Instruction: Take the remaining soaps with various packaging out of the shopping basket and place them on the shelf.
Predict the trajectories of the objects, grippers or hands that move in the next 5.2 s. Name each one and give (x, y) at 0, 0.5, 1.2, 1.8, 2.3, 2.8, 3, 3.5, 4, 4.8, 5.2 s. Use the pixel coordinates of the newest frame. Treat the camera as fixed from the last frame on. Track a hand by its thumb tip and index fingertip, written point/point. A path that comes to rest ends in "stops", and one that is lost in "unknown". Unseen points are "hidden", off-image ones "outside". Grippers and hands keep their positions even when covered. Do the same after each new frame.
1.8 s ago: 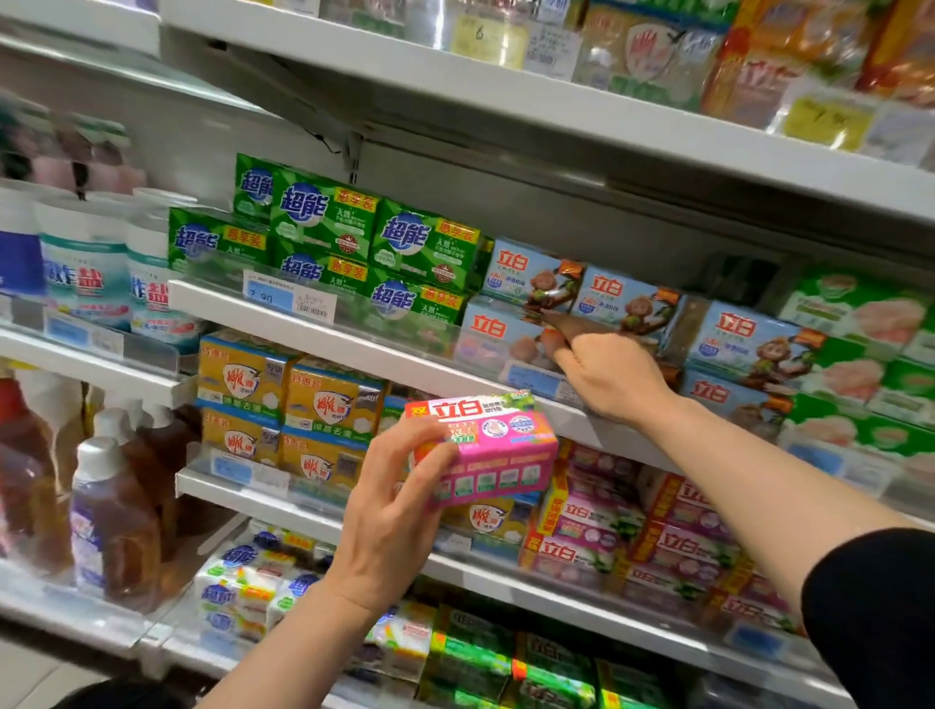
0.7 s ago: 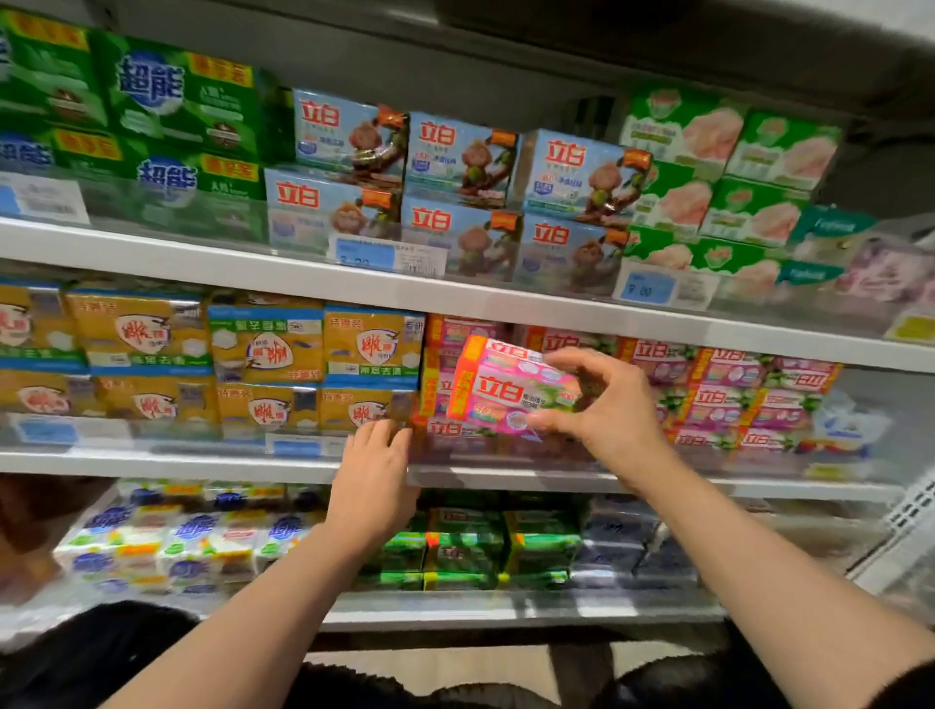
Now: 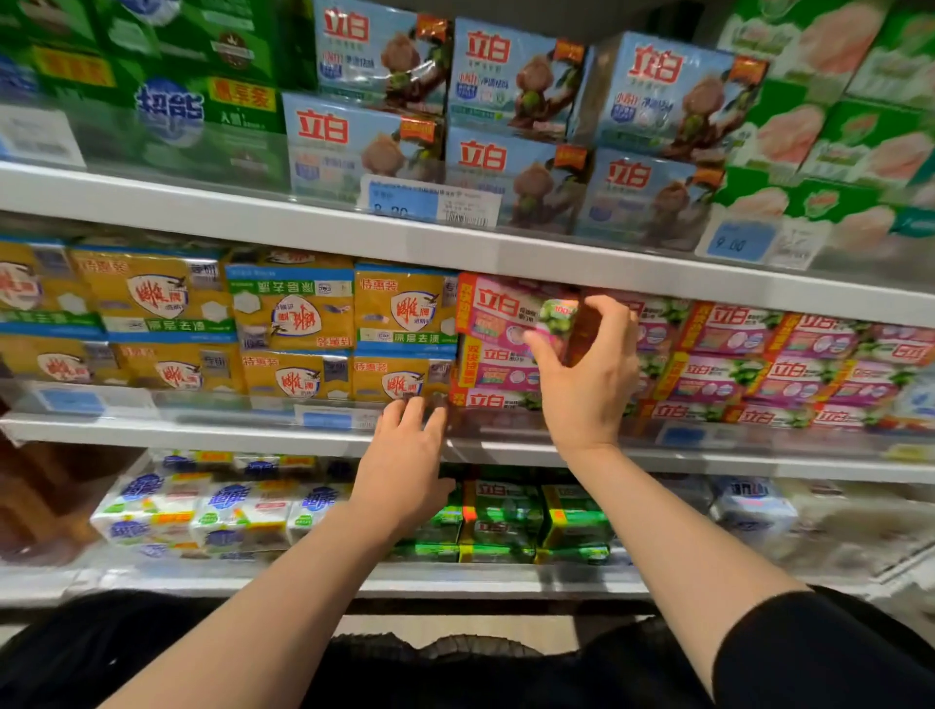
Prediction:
green and white soap box with pink flower: hidden hidden hidden hidden outside outside outside outside outside (592, 423) (794, 296)
green and white soap box with pink flower: hidden hidden hidden outside outside outside outside outside outside (431, 451) (612, 319)
left hand: (457, 469)/(443, 395) (460, 474)/(445, 394) (741, 509)/(740, 435) outside outside outside outside outside outside (418, 505)/(391, 390) (592, 396)/(537, 279)
right hand: (529, 332)/(582, 304) (567, 334)/(580, 325) outside outside outside outside outside outside outside (581, 514)/(620, 416) (788, 382)/(898, 261)

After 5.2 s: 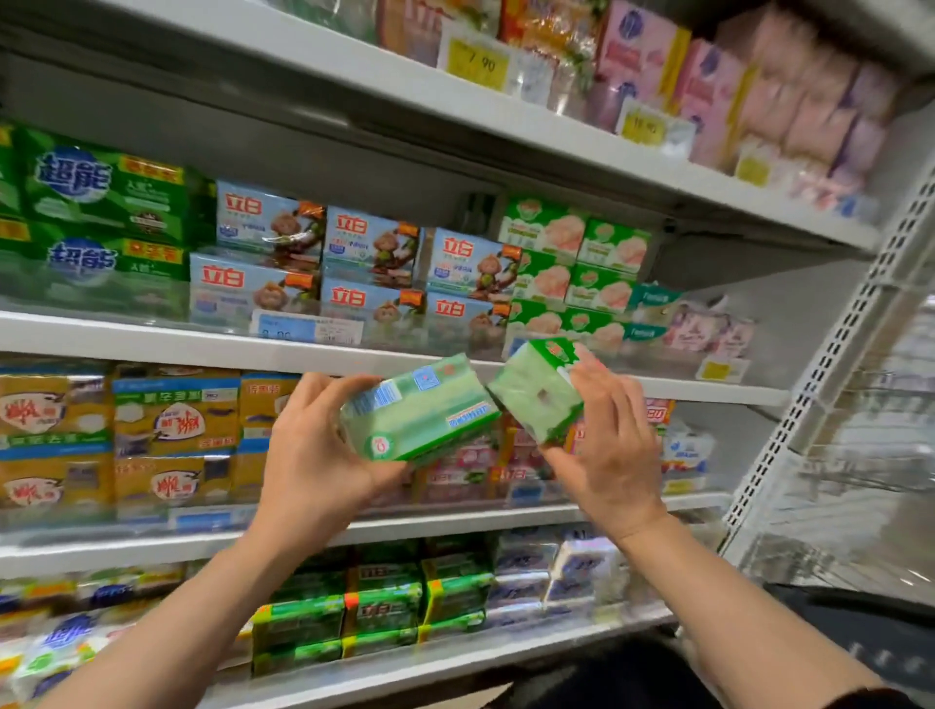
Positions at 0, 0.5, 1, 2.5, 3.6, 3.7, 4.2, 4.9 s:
green and white soap box with pink flower: (544, 387) (550, 287) (550, 295) (543, 330) stops
green and white soap box with pink flower: (419, 411) (393, 329) (409, 333) (496, 370) (648, 284) (612, 280) (547, 287) (551, 285)
left hand: (416, 461)/(383, 385) (403, 372)/(360, 311) (409, 381)/(378, 313) (458, 343)/(473, 378) (539, 290)/(539, 237) (519, 304)/(512, 233) (495, 317)/(479, 246) (909, 583)/(910, 555)
right hand: (545, 441)/(572, 369) (547, 335)/(570, 289) (570, 324)/(557, 263) (573, 317)/(566, 308) (654, 309)/(669, 278) (619, 303)/(639, 276) (565, 297)/(561, 290) outside

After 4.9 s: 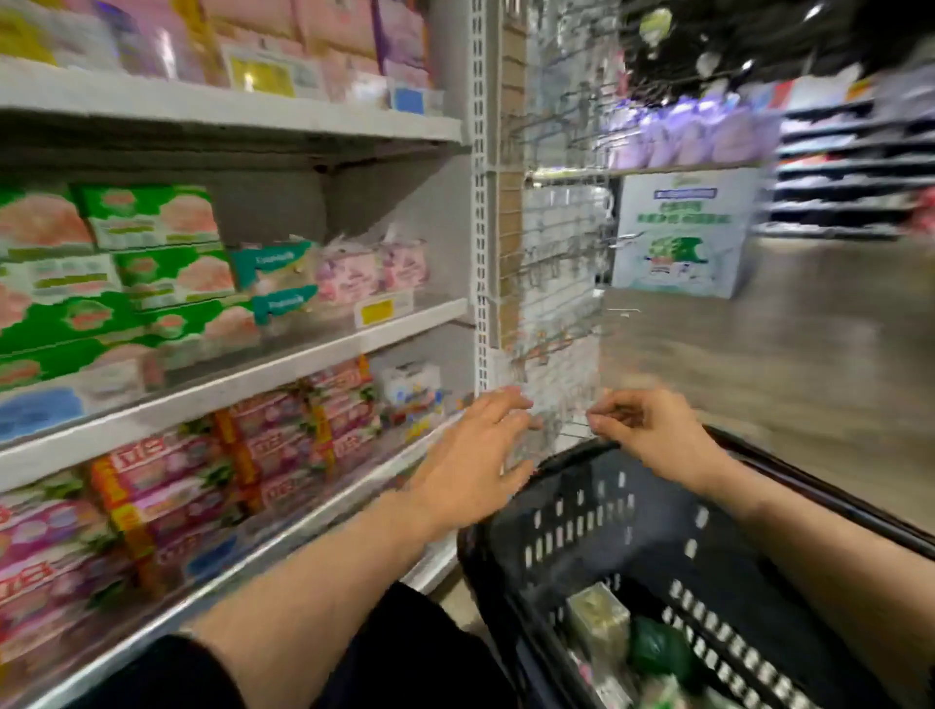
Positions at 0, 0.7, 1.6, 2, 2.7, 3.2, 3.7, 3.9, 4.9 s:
green and white soap box with pink flower: hidden outside (672, 638) (639, 470) (306, 330) (213, 292) (219, 303) (207, 303) (169, 310)
blue monkey soap pack with yellow sides: (599, 624) (623, 630) (639, 561) (561, 413) (103, 434) outside outside outside (3, 494)
left hand: (531, 459)/(531, 428) (612, 612)/(627, 588) (624, 568)/(641, 524) (542, 442)/(528, 371) (104, 500)/(30, 425) (9, 523)/outside (39, 515)/outside outside outside
right hand: (589, 425)/(589, 429) outside (685, 600)/(688, 617) (656, 444)/(657, 454) (327, 275)/(343, 294) (235, 238)/(263, 255) (230, 266)/(261, 281) (190, 298)/(243, 265) (155, 328)/(200, 277)

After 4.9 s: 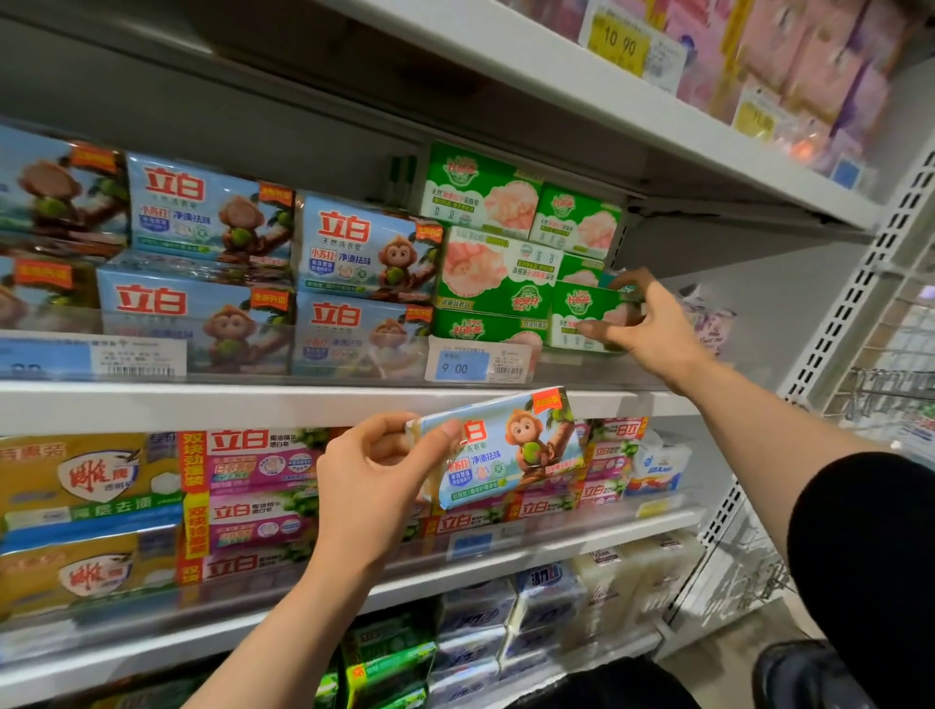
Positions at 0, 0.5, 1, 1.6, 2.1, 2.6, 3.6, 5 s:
green and white soap box with pink flower: (590, 319) (573, 353) (586, 349) stops
blue monkey soap pack with yellow sides: (497, 446) (498, 453) (317, 369) (165, 139) (205, 223) stops
left hand: (454, 431)/(435, 424) (460, 438)/(436, 422) (248, 366)/(215, 311) (97, 101)/(77, 147) (154, 125)/(123, 215) (302, 283)/(283, 228) outside outside
right hand: (573, 330)/(601, 293) (582, 324)/(581, 317) (496, 301)/(542, 262) (443, 303)/(469, 286) (438, 312)/(462, 285) (531, 398)/(536, 334) outside outside

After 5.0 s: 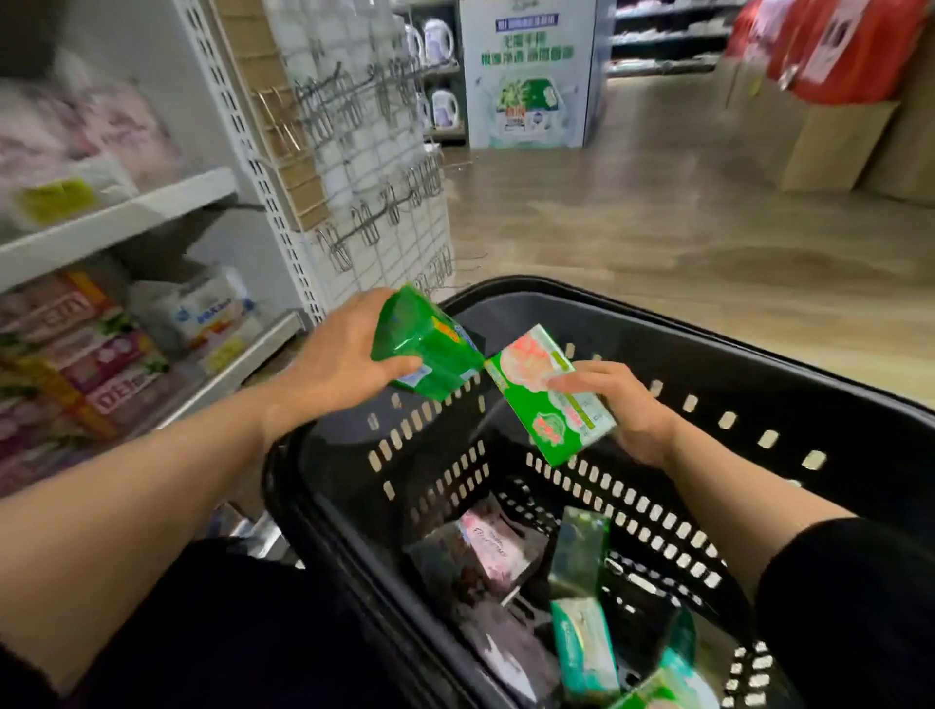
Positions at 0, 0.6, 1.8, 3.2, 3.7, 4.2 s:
dark green wrapped soap pack: (427, 345) outside hidden hidden hidden hidden
green and white soap box with pink flower: (549, 395) (66, 287) outside hidden hidden hidden
left hand: (432, 362)/(405, 301) outside unknown
right hand: (552, 399)/(544, 396) (38, 270)/(140, 164) outside unknown

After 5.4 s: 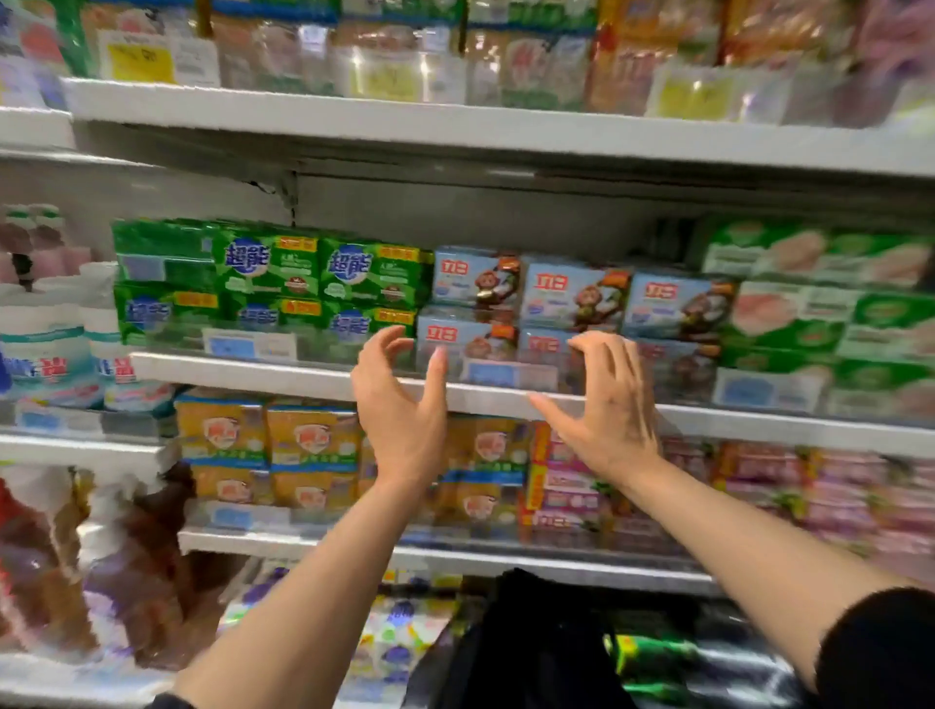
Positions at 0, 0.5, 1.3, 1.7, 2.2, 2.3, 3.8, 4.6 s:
blue monkey soap pack: hidden hidden outside outside outside outside (830, 383) (768, 349)
left hand: (437, 346)/(406, 331) outside outside outside outside outside (786, 423)/(800, 337) (716, 393)/(744, 314)
right hand: (533, 385)/(569, 351) outside outside outside outside outside outside outside

